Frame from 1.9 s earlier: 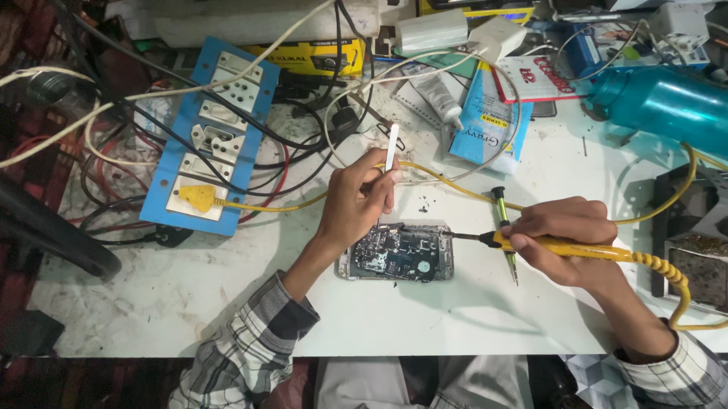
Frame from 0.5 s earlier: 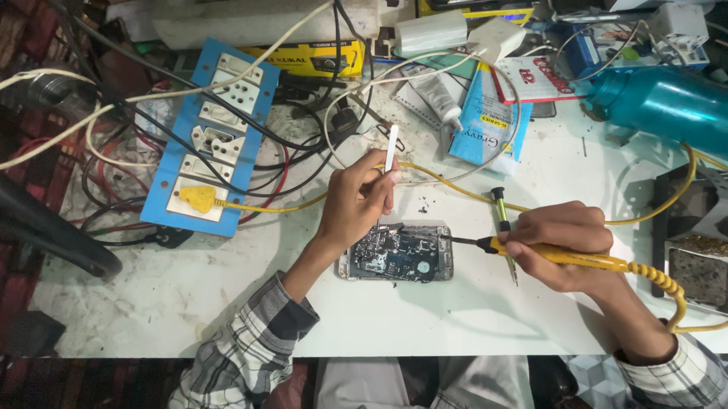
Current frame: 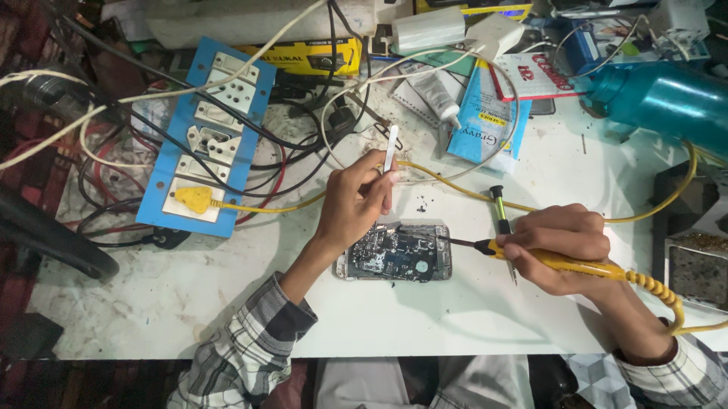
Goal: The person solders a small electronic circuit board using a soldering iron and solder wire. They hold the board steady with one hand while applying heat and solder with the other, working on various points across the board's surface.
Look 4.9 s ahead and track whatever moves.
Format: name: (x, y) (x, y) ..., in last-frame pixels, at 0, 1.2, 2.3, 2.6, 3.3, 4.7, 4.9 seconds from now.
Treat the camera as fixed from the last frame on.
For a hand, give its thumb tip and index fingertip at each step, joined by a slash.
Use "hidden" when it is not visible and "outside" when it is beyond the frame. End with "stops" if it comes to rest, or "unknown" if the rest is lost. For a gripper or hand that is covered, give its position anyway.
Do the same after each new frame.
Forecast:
yellow soldering iron: (541, 258) (541, 260) (537, 264) (535, 265) (536, 265) (551, 246) (549, 241)
right hand: (507, 241)/(509, 243) (506, 244)/(511, 247) (504, 253)/(505, 251) (504, 251)/(506, 252) (504, 251)/(506, 252) (526, 233)/(528, 238) (524, 230)/(527, 233)

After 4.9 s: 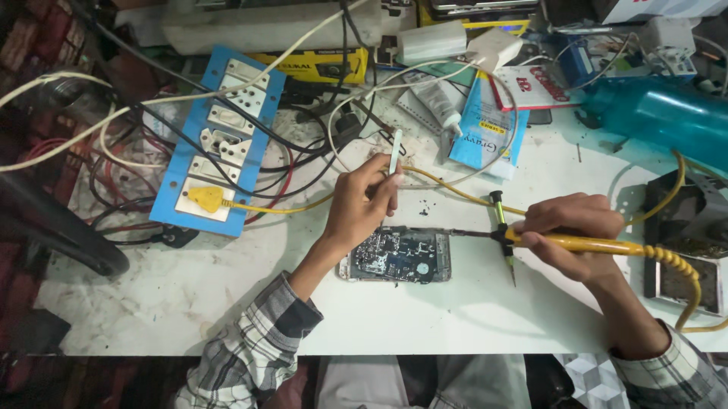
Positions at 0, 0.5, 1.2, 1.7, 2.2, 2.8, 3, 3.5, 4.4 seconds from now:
yellow soldering iron: (551, 241) (549, 224) (539, 226) (533, 223) (530, 225) (527, 225) (527, 228) (525, 224) (527, 222)
right hand: (526, 231)/(529, 233) (536, 212)/(540, 221) (521, 213)/(524, 220) (508, 213)/(511, 218) (511, 213)/(515, 220) (502, 217)/(503, 217) (501, 220)/(502, 219) (499, 217)/(501, 216) (503, 214)/(504, 216)

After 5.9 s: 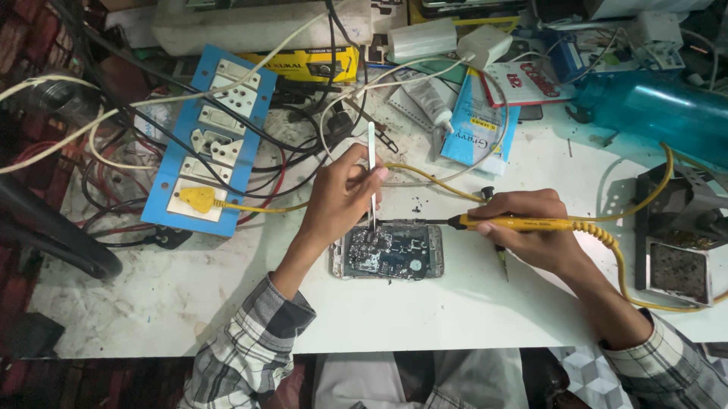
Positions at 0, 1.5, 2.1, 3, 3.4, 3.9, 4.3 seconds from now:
yellow soldering iron: (503, 224) (497, 226) (498, 229) (496, 231) (496, 233) (536, 221) (543, 223)
metal tweezers: (372, 176) (309, 199) (308, 196) (320, 201) (324, 201) (362, 191) (373, 184)
left hand: (384, 172)/(380, 169) (320, 195)/(317, 194) (318, 192)/(314, 187) (330, 197)/(324, 195) (336, 195)/(331, 193) (370, 182)/(371, 183) (383, 176)/(384, 175)
right hand: (478, 226)/(477, 215) (474, 236)/(474, 218) (475, 240)/(473, 220) (471, 244)/(467, 221) (471, 243)/(468, 222) (522, 208)/(517, 216) (533, 211)/(528, 214)

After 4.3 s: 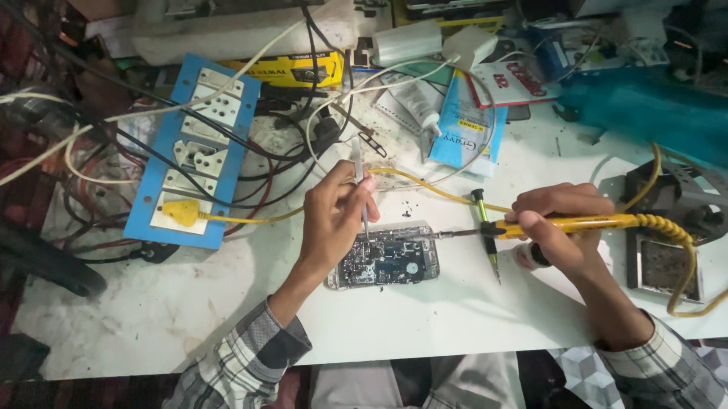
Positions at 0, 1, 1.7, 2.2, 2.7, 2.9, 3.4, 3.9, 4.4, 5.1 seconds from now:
yellow soldering iron: (535, 226) (527, 227) (505, 240) (498, 242) (485, 244) (486, 245) (498, 240) (511, 241) (531, 241) (523, 243)
metal tweezers: (362, 191) (343, 182) (332, 178) (338, 180) (337, 179) (338, 179) (333, 180) (330, 178) (335, 180) (359, 194)
round flux tin: (347, 214) (347, 214) (363, 212) (389, 211) (390, 191) stops
left hand: (372, 182)/(373, 181) (354, 174)/(356, 173) (341, 167)/(344, 168) (347, 172)/(349, 174) (347, 170)/(350, 175) (348, 172)/(351, 174) (340, 170)/(343, 174) (342, 169)/(343, 174) (345, 171)/(348, 177) (369, 186)/(370, 191)
right hand: (524, 214)/(519, 217) (512, 215)/(507, 213) (471, 238)/(469, 224) (469, 238)/(466, 223) (456, 238)/(449, 218) (458, 239)/(451, 219) (468, 235)/(466, 215) (483, 231)/(487, 221) (521, 225)/(525, 232) (506, 227)/(515, 239)

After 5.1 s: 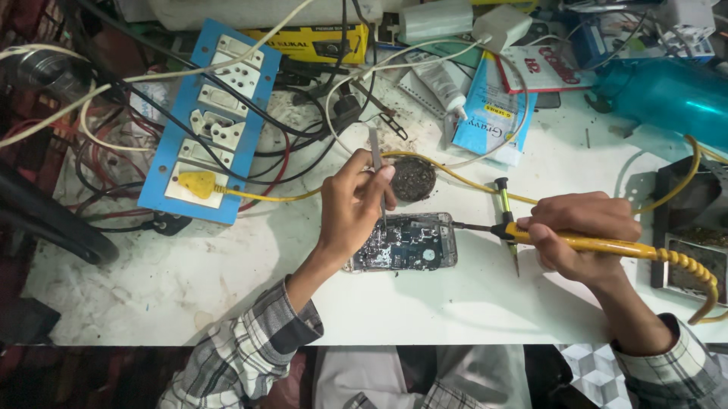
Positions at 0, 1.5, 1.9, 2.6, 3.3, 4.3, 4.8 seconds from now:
yellow soldering iron: (549, 237) (535, 253) (530, 258) (534, 259) (531, 262) (530, 263) (539, 263)
right hand: (533, 220)/(541, 233) (512, 239)/(517, 241) (510, 242)/(510, 241) (512, 244)/(510, 239) (510, 248)/(512, 243) (508, 248)/(509, 243) (523, 244)/(517, 244)

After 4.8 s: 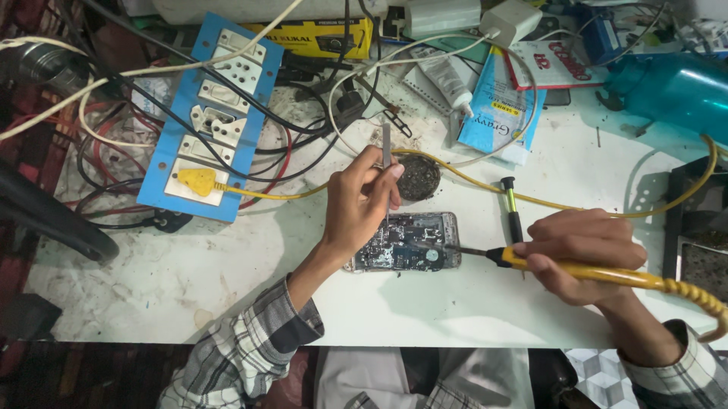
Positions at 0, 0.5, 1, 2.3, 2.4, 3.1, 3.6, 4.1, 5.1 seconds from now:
yellow soldering iron: (546, 265) (543, 263) (532, 272) (523, 270) (527, 272) (525, 271) (533, 262) stops
right hand: (530, 245)/(523, 244) (521, 243)/(520, 251) (509, 258)/(509, 254) (501, 260)/(502, 257) (503, 260)/(501, 255) (500, 259)/(501, 256) (511, 249)/(513, 249) (504, 246)/(510, 247) (507, 246)/(508, 244)

